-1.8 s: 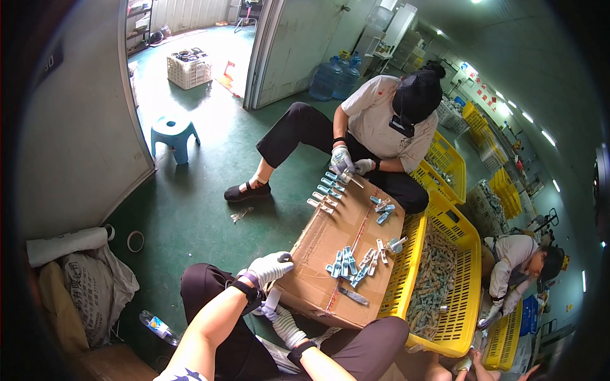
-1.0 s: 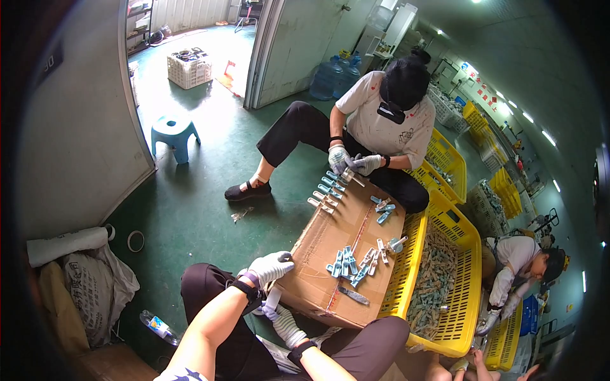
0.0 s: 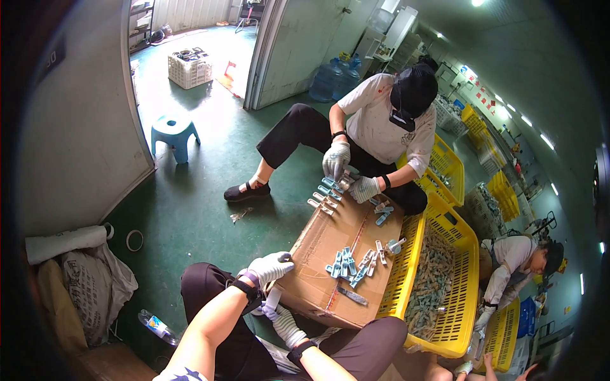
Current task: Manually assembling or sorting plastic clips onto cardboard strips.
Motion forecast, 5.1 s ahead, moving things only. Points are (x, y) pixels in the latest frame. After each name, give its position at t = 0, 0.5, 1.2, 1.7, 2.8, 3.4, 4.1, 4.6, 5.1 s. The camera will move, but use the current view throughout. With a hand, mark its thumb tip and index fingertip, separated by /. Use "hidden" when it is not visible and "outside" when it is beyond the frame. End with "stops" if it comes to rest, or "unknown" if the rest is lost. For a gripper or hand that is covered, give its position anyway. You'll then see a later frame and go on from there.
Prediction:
left hand: (293, 266)/(292, 260) (292, 266)/(291, 259) (291, 266)/(290, 260) (291, 266)/(290, 259) (280, 271)/(285, 267) (268, 295)/(280, 294) (279, 291)/(290, 286) (277, 298)/(282, 296) (275, 301)/(276, 299)
right hand: (265, 309)/(261, 306) (265, 309)/(260, 306) (265, 309)/(261, 305) (265, 309)/(260, 306) (267, 311)/(261, 308) (262, 313)/(254, 309) (355, 298)/(357, 295) (352, 297)/(354, 294) (345, 298)/(346, 293)

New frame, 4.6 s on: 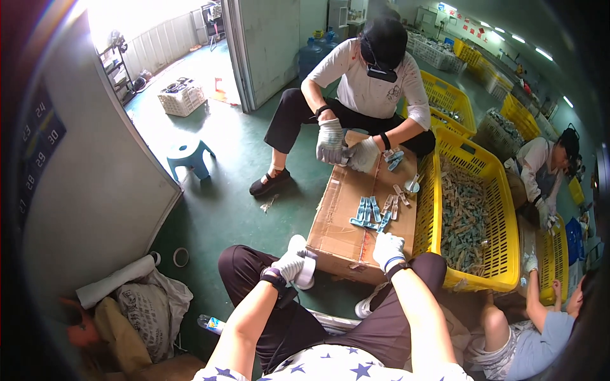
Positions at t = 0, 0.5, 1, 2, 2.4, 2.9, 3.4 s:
utility knife: (376, 238) (362, 241) (317, 252) (315, 241) (307, 246) hidden hidden
left hand: (311, 263)/(315, 260) (309, 266)/(309, 264) (308, 262)/(309, 263) (310, 262)/(310, 258) (310, 266)/(309, 264) (310, 274)/(311, 273) (313, 267)/(313, 264)
right hand: (382, 244)/(384, 241) (373, 246)/(373, 241) (324, 258)/(327, 254) (328, 249)/(322, 244) (323, 256)/(318, 250) (318, 259)/(313, 246) (345, 249)/(341, 236)

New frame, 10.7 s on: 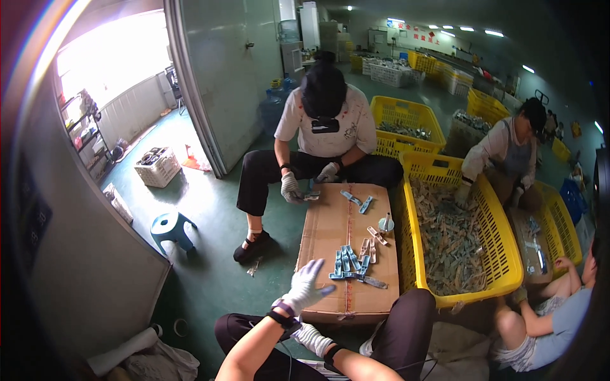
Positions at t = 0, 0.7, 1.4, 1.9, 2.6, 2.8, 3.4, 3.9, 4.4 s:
roll of white tape: (292, 327) (275, 335) (279, 331) (300, 333) (288, 329) stops
utility knife: (372, 281) (361, 243) (341, 228) (367, 289) stops
bunch of blue and pink plastic clips: (354, 261) (351, 228) (349, 218) stops
left hand: (334, 289)/(323, 261) (360, 248)/(355, 231) (352, 244)/(354, 239) (347, 294)/(344, 284) (282, 302)/(281, 295) (288, 302)/(287, 295) (289, 307)/(289, 300) stops
right hand: (289, 326)/(284, 323) (265, 335)/(262, 326) (283, 324)/(280, 321) (279, 332)/(275, 325) (283, 331)/(283, 327) (291, 325)/(291, 321) (285, 336)/(284, 326) stops

